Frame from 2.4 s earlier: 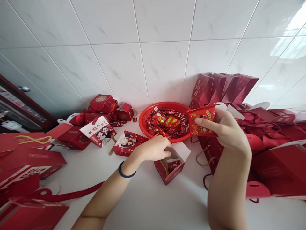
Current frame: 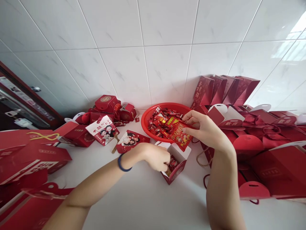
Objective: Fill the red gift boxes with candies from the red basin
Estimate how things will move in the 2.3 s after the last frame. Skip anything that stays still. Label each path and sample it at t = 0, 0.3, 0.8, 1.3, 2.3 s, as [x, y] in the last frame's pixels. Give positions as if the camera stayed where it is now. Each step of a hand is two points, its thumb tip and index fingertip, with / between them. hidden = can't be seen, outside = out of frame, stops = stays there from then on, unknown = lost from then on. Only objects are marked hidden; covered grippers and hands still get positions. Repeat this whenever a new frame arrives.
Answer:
small red gift box with white lining: [174, 165] [170, 165] [168, 167] [168, 166] [169, 170]
flat red packet with gold print: [181, 135] [171, 149] [169, 158] [168, 167] hidden
left hand: [171, 169]/[171, 168] [154, 163]/[155, 161] [153, 166]/[155, 158] [152, 171]/[156, 160] [166, 160]/[166, 155]
right hand: [184, 129]/[184, 124] [173, 140]/[174, 137] unknown

